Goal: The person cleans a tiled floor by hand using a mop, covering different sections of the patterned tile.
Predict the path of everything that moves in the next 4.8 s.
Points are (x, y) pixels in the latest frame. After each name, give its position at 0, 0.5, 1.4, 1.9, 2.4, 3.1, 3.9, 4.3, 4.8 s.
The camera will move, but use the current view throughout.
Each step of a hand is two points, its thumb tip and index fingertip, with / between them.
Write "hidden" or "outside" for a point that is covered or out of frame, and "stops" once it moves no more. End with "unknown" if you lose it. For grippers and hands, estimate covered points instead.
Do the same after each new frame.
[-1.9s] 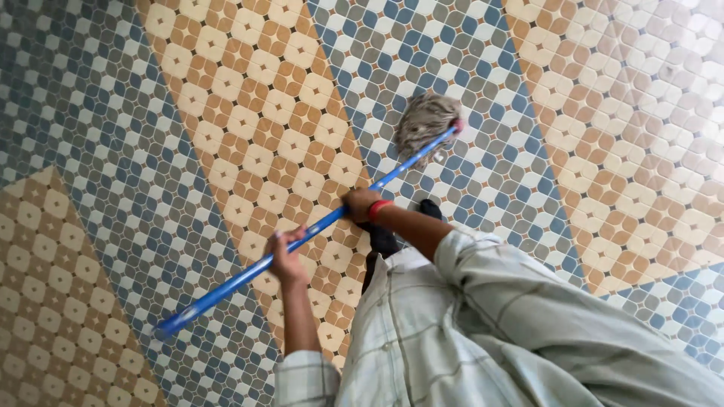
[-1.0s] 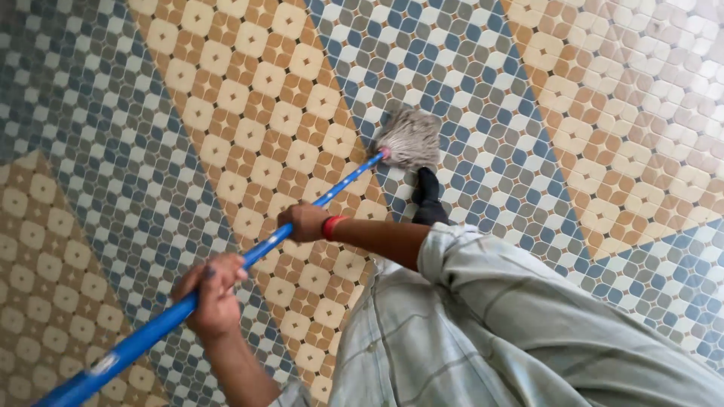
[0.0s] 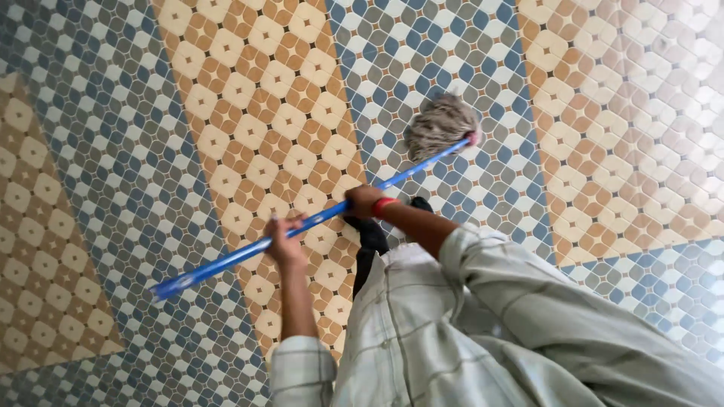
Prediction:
blue-handled string mop: (337, 209) (435, 209) (246, 380) (434, 282) (430, 328) outside (542, 388) outside outside
left hand: (277, 218)/(289, 229) (415, 226)/(414, 226) outside (406, 306)/(412, 308) (420, 387)/(418, 381) outside outside outside outside
right hand: (345, 214)/(352, 207) (437, 203)/(433, 198) (256, 376)/(255, 361) (434, 273)/(438, 266) (428, 302)/(422, 297) outside (531, 352)/(530, 342) (435, 376)/(431, 371) outside

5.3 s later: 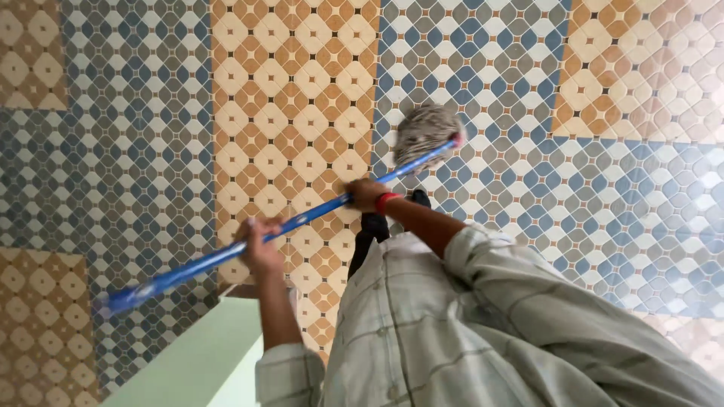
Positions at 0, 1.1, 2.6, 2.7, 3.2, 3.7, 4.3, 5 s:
blue-handled string mop: (337, 202) (302, 264) (327, 386) outside outside outside outside (441, 282)
left hand: (254, 222)/(267, 230) (161, 374)/(172, 371) outside outside outside outside outside (465, 314)/(438, 307)
right hand: (346, 206)/(353, 198) (262, 274)/(259, 266) (335, 347)/(336, 345) (288, 367)/(289, 364) (241, 399)/(246, 381) outside outside (419, 269)/(412, 254)

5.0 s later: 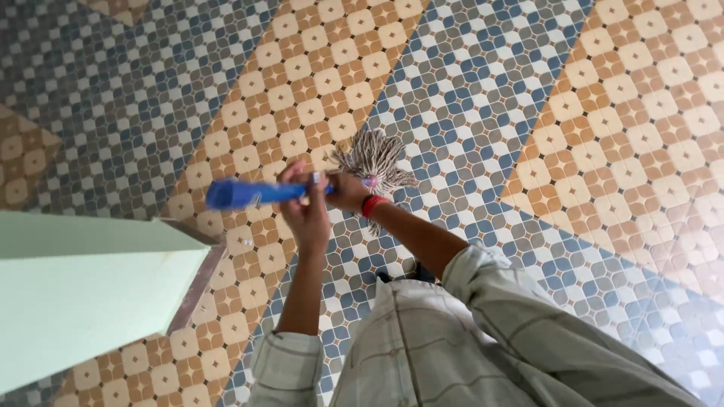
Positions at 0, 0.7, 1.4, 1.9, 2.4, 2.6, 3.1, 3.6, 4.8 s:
blue-handled string mop: (326, 189) (394, 118) (426, 238) outside (469, 388) (471, 353) (511, 234) (487, 357) (594, 265)
left hand: (321, 181)/(303, 168) (400, 118)/(372, 103) (476, 247)/(481, 251) outside outside (473, 396)/(480, 382) (530, 253)/(525, 252) outside (635, 304)/(630, 302)
right hand: (320, 194)/(322, 184) (376, 140)/(375, 131) (399, 241)/(398, 236) (438, 394)/(433, 390) (462, 380)/(452, 372) (467, 346)/(460, 336) (495, 239)/(485, 226) (459, 341)/(460, 327) (572, 257)/(558, 245)

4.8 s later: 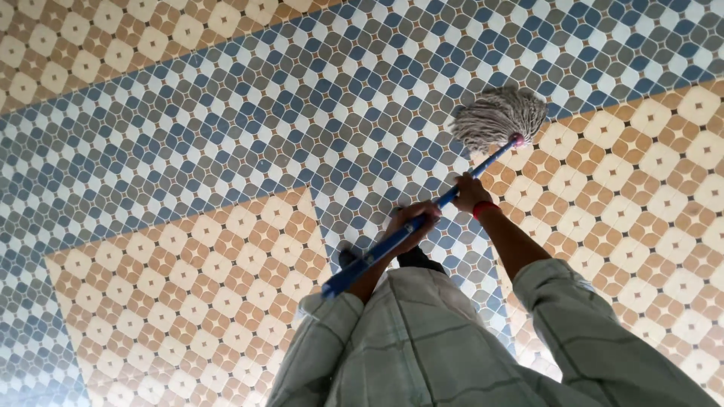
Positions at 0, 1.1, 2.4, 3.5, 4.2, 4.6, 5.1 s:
blue-handled string mop: (447, 198) (229, 366) (257, 377) (466, 359) outside outside outside
left hand: (432, 222)/(430, 216) outside outside outside/(452, 404) outside outside outside
right hand: (447, 197)/(448, 182) (246, 354)/(248, 341) (272, 349)/(274, 344) (460, 336)/(464, 329) outside outside outside

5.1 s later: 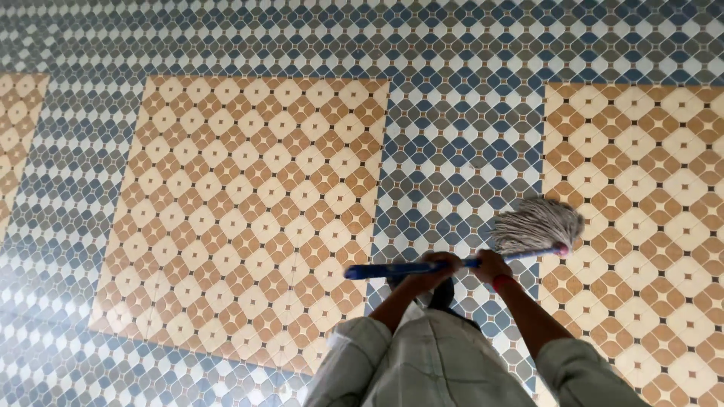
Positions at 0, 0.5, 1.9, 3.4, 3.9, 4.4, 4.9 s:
blue-handled string mop: (466, 263) (423, 275) (488, 384) outside outside outside outside
left hand: (453, 268)/(456, 265) (406, 290)/(405, 284) (473, 405)/(472, 400) outside outside outside outside
right hand: (464, 263)/(473, 262) (421, 270)/(425, 267) (479, 368)/(485, 367) outside outside outside outside

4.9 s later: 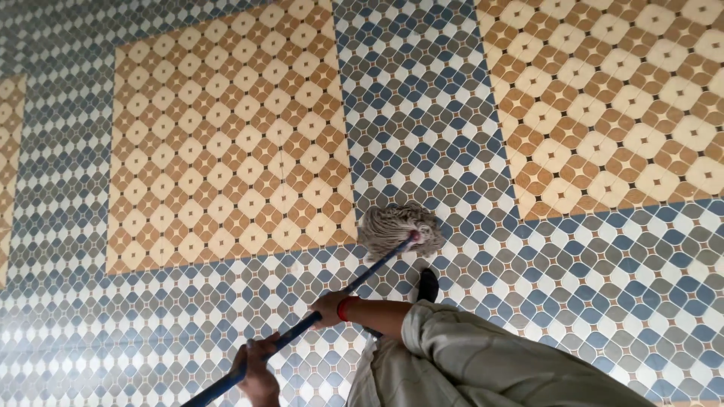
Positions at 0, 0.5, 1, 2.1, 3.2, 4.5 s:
blue-handled string mop: (309, 321) (434, 296) (292, 357) outside outside outside
left hand: (249, 340)/(264, 345) (415, 315)/(411, 313) (250, 402)/(253, 404) outside outside outside
right hand: (314, 329)/(320, 318) (430, 291)/(437, 286) (308, 347)/(304, 344) (480, 392)/(482, 387) outside outside

